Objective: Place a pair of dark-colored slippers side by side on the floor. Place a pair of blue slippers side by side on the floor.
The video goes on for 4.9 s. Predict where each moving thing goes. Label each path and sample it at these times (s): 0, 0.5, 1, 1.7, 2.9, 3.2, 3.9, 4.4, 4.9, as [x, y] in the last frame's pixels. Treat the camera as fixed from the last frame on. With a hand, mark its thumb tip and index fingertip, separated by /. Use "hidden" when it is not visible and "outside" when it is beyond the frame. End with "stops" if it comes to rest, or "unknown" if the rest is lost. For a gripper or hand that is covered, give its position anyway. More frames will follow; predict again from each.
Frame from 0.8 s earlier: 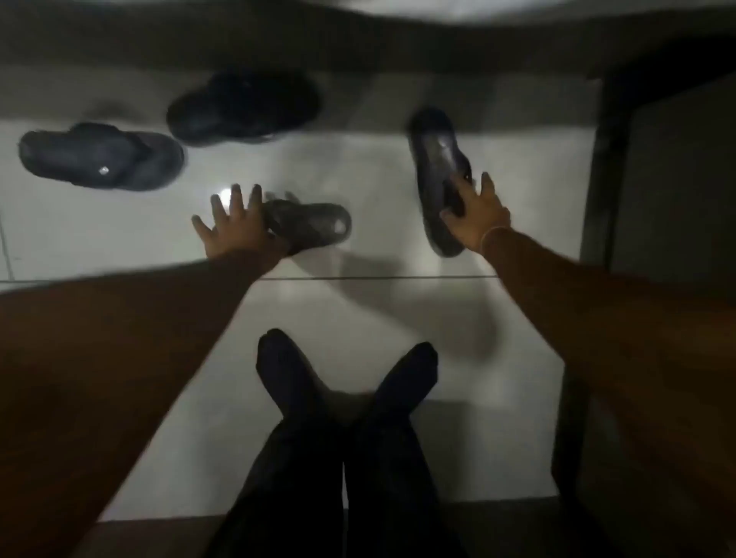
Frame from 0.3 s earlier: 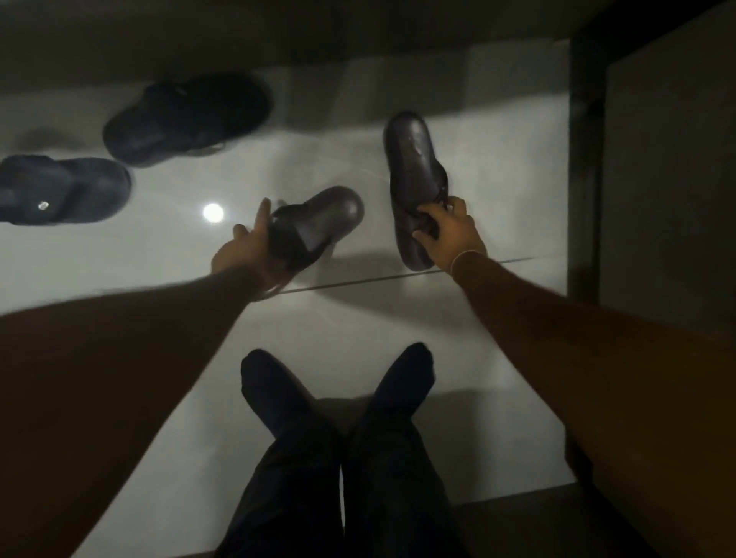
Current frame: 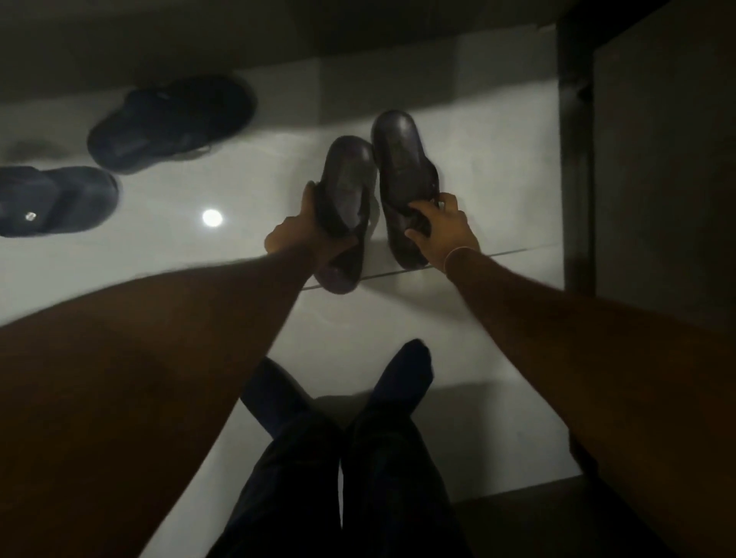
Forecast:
dark brown slipper: [345, 213] [354, 198] [353, 186] stops
blue flip-flop slipper: [37, 201] [37, 201] [37, 201] [37, 201] [46, 237] [42, 234] [16, 259] stops
blue flip-flop slipper: [171, 122] [171, 122] [171, 122] [171, 122] [142, 186] [97, 217] [71, 249] [79, 246] [74, 244]
left hand: [360, 238]/[312, 184] [374, 221]/[328, 184] [358, 223]/[276, 190] [76, 236]/[3, 230] [37, 296]/[11, 247] [22, 286]/[12, 234] [22, 314]/outside [25, 312]/outside [25, 313]/outside
right hand: [408, 235]/[413, 207] [406, 230]/[437, 171] [403, 229]/[437, 177] [192, 229]/[204, 142] [111, 233]/[155, 171] [104, 245]/[106, 230] [76, 272]/[77, 259] [82, 269]/[90, 256] [77, 269]/[83, 255]

